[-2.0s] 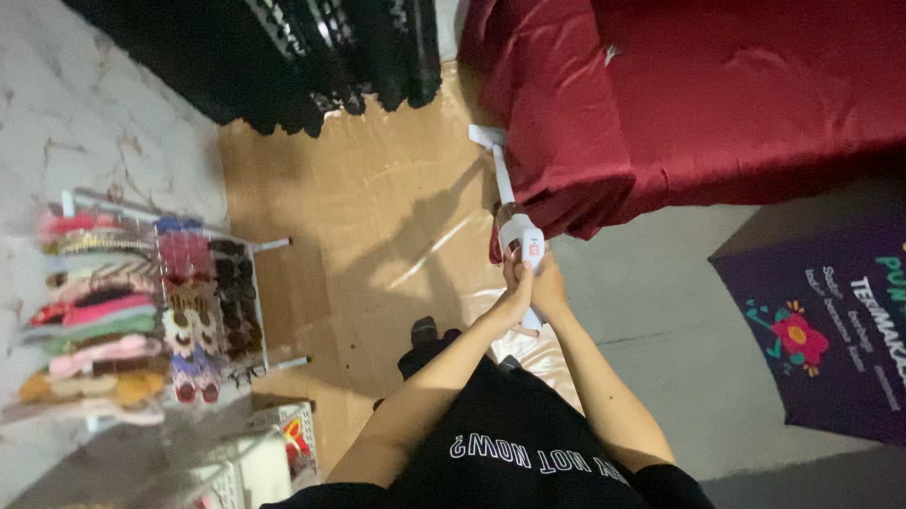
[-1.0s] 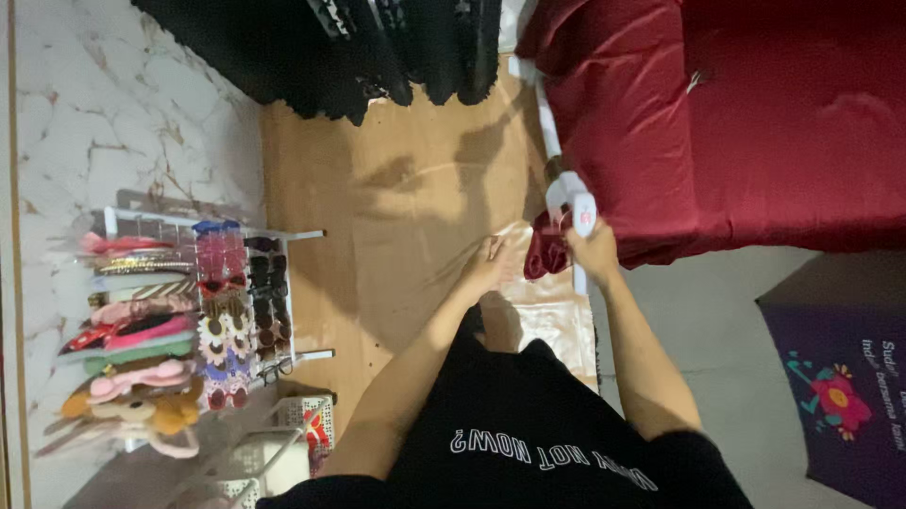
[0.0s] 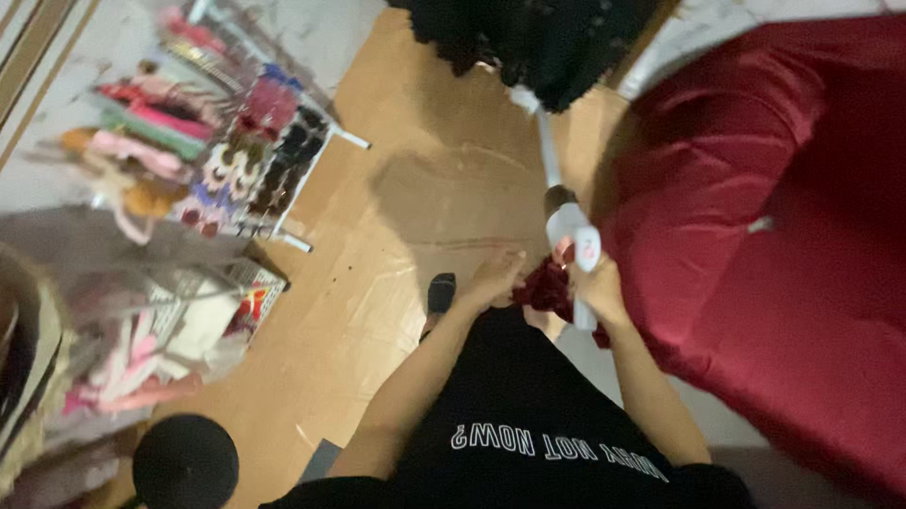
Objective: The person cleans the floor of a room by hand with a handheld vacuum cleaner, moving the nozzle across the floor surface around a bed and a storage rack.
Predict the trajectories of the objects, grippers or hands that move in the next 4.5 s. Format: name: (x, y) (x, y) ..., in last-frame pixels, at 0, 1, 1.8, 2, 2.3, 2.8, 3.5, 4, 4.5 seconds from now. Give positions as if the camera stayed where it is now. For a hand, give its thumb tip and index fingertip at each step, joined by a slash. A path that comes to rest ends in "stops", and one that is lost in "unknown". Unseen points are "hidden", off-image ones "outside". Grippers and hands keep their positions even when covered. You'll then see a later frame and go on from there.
white stick vacuum cleaner: (566, 222) (499, 202) (479, 199) (488, 154) (504, 127) (496, 111) (460, 123) (430, 138) (419, 112)
left hand: (524, 254)/(517, 254) (471, 277)/(469, 275) (437, 256)/(442, 254) (437, 242)/(438, 242) (466, 202)/(467, 202) (478, 193)/(477, 189) (439, 180)/(440, 180) (415, 179)/(419, 184) (401, 183)/(408, 186)
right hand: (571, 262)/(569, 261) (507, 225)/(509, 226) (486, 234)/(489, 238) (493, 184)/(494, 187) (510, 157)/(508, 165) (506, 140)/(505, 141) (475, 155)/(476, 158) (444, 169)/(447, 171) (423, 136)/(423, 138)

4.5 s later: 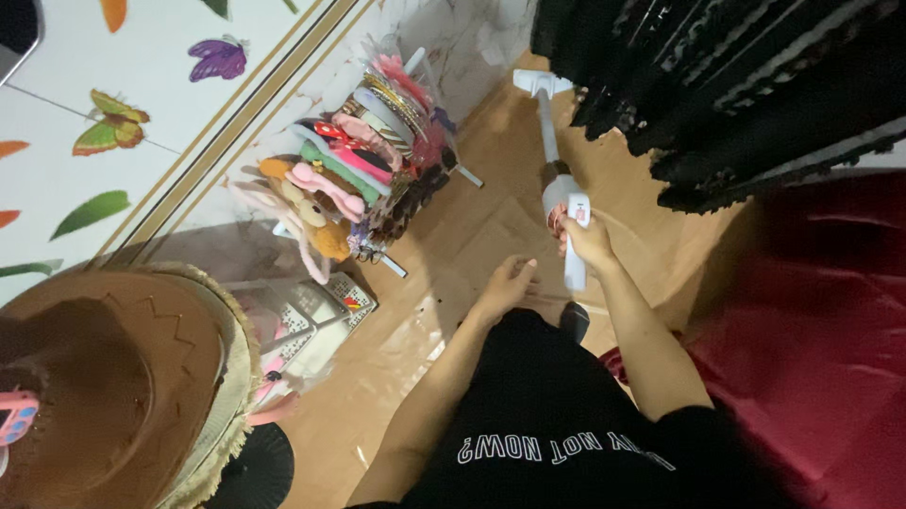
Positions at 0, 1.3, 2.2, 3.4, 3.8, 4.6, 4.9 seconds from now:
white stick vacuum cleaner: (562, 194) (554, 205) (570, 207) (595, 228) (614, 323) (646, 258) (650, 231)
left hand: (533, 263)/(534, 262) (521, 253)/(520, 254) (524, 255)/(528, 261) (520, 292)/(517, 292) (586, 359)/(584, 355) (561, 300)/(553, 304) (556, 273)/(547, 276)
right hand: (561, 218)/(558, 218) (553, 228)/(555, 238) (565, 230)/(566, 242) (587, 251)/(588, 254) (605, 356)/(600, 359) (631, 277)/(625, 285) (635, 246)/(631, 253)

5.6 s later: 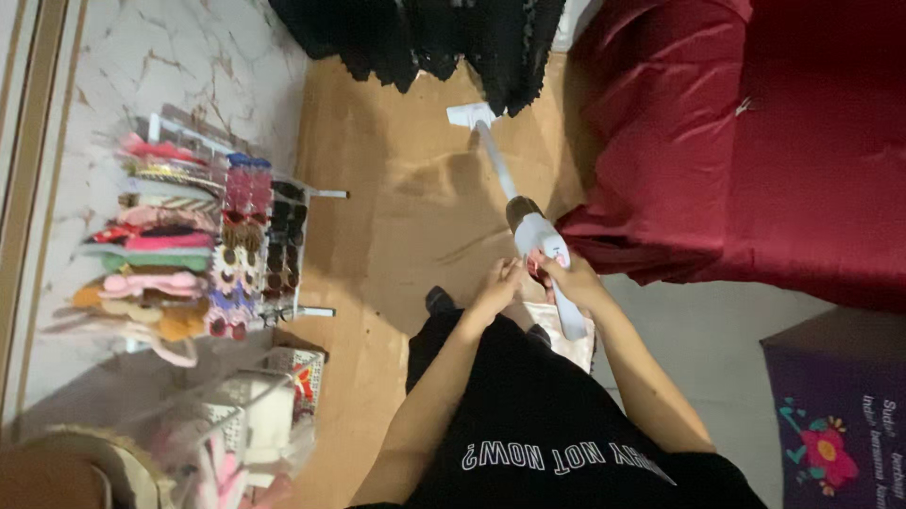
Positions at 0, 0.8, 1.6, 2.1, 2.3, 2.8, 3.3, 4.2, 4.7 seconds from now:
white stick vacuum cleaner: (532, 230) (489, 181) (509, 187) (536, 274) (527, 266) (500, 197) (493, 196) (477, 234) (494, 224)
left hand: (517, 265)/(514, 264) (465, 235)/(472, 237) (477, 243)/(478, 244) (519, 282)/(520, 276) (505, 275)/(514, 277) (461, 255)/(472, 268) (479, 242)/(480, 242) (466, 256)/(478, 262) (474, 237)/(486, 263)
right hand: (538, 255)/(540, 268) (484, 203)/(487, 206) (502, 216)/(509, 219) (536, 309)/(535, 311) (522, 293)/(524, 289) (492, 229)/(494, 227) (484, 226)/(484, 225) (521, 284)/(523, 290) (500, 274)/(503, 286)

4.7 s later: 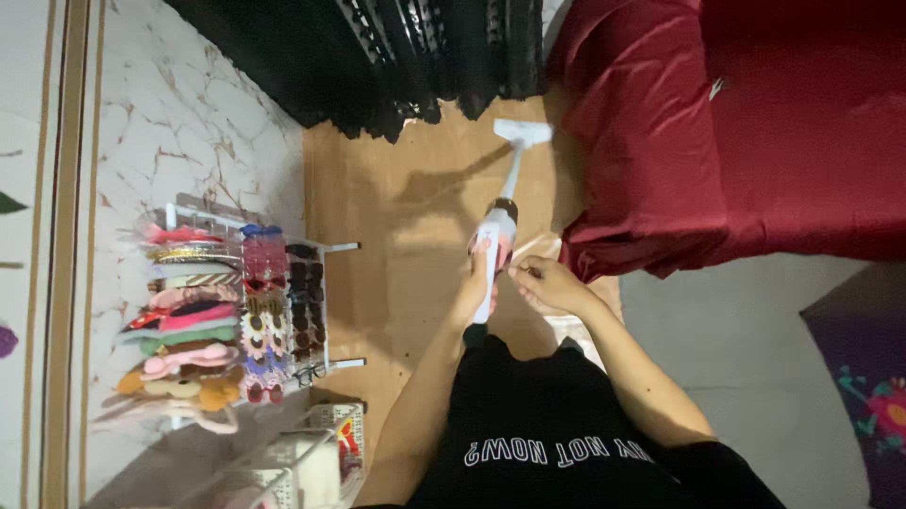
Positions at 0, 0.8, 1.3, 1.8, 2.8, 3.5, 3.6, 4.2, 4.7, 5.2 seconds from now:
white stick vacuum cleaner: (498, 226) (524, 148) (492, 208) (539, 164) (542, 179) (554, 162) (554, 170) (538, 205) (537, 201) (555, 283)
left hand: (482, 242)/(498, 265) (512, 161)/(517, 176) (469, 228)/(480, 236) (528, 178)/(529, 194) (559, 140)/(565, 160) (573, 112)/(579, 133) (576, 129)/(580, 148) (548, 227)/(549, 205) (547, 230)/(542, 233) (560, 304)/(561, 296)
right hand: (512, 273)/(518, 284) (513, 235)/(514, 246) (514, 232)/(516, 244) (526, 244)/(525, 253) (521, 217)/(560, 150) (533, 193)/(564, 137) (530, 193)/(556, 146) (536, 240)/(548, 203) (565, 298)/(567, 282) (566, 321)/(572, 318)

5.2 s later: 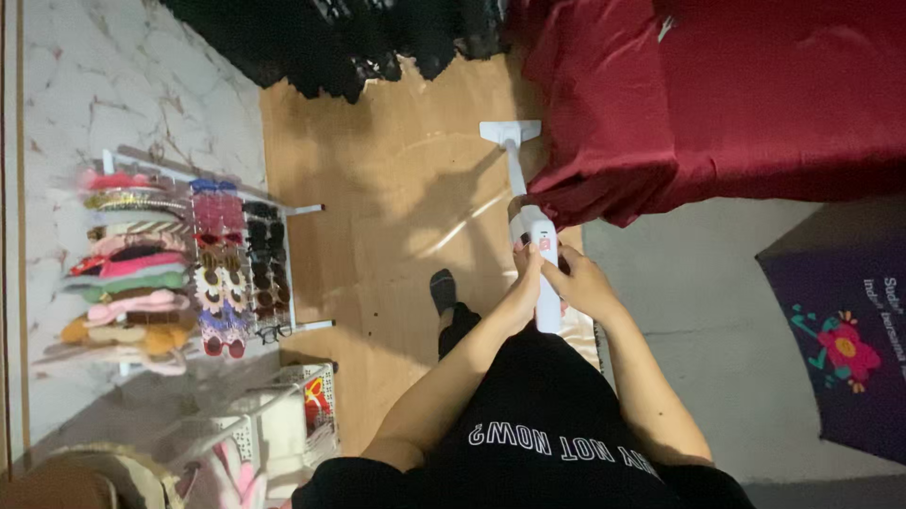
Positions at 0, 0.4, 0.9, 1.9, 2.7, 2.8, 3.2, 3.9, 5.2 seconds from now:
white stick vacuum cleaner: (531, 226) (529, 173) (510, 205) (446, 171) (435, 132) (443, 153) (435, 119) (448, 157) (326, 108)
left hand: (536, 245)/(537, 242) (533, 213)/(524, 191) (495, 220)/(475, 213) (436, 180)/(431, 180) (429, 187)/(431, 192) (435, 185)/(434, 190) (449, 195)/(442, 200) (437, 185)/(433, 191) (345, 184)/(347, 190)
right hand: (542, 261)/(549, 261) (534, 200)/(550, 197) (523, 235)/(522, 246) (467, 204)/(469, 217) (458, 148)/(468, 167) (471, 167)/(480, 186) (456, 130)/(468, 137) (478, 167)/(491, 180) (349, 118)/(359, 129)

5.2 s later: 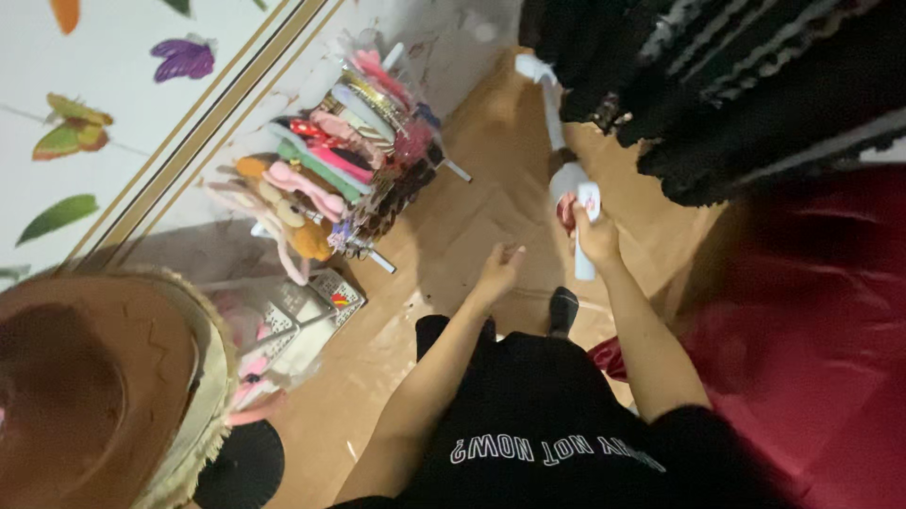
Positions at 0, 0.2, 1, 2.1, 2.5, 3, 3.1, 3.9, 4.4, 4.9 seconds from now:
white stick vacuum cleaner: (569, 181) (572, 152) (562, 182) (537, 206) (566, 287) (570, 248) (572, 219) (550, 271) (573, 204) (573, 312)
left hand: (523, 249)/(514, 244) (516, 251)/(508, 249) (529, 249)/(524, 244) (511, 270)/(506, 266) (551, 299)/(542, 296) (534, 301)/(527, 296) (525, 294)/(516, 288) (535, 259)/(534, 257) (504, 276)/(496, 276) (537, 334)/(539, 330)
right hand: (577, 207)/(574, 219) (577, 168)/(573, 183) (572, 206)/(567, 216) (552, 229)/(554, 238) (582, 327)/(583, 337) (584, 277)/(595, 284) (583, 244)/(591, 249) (558, 308)/(549, 312) (568, 228)/(569, 236) (565, 342)/(559, 348)

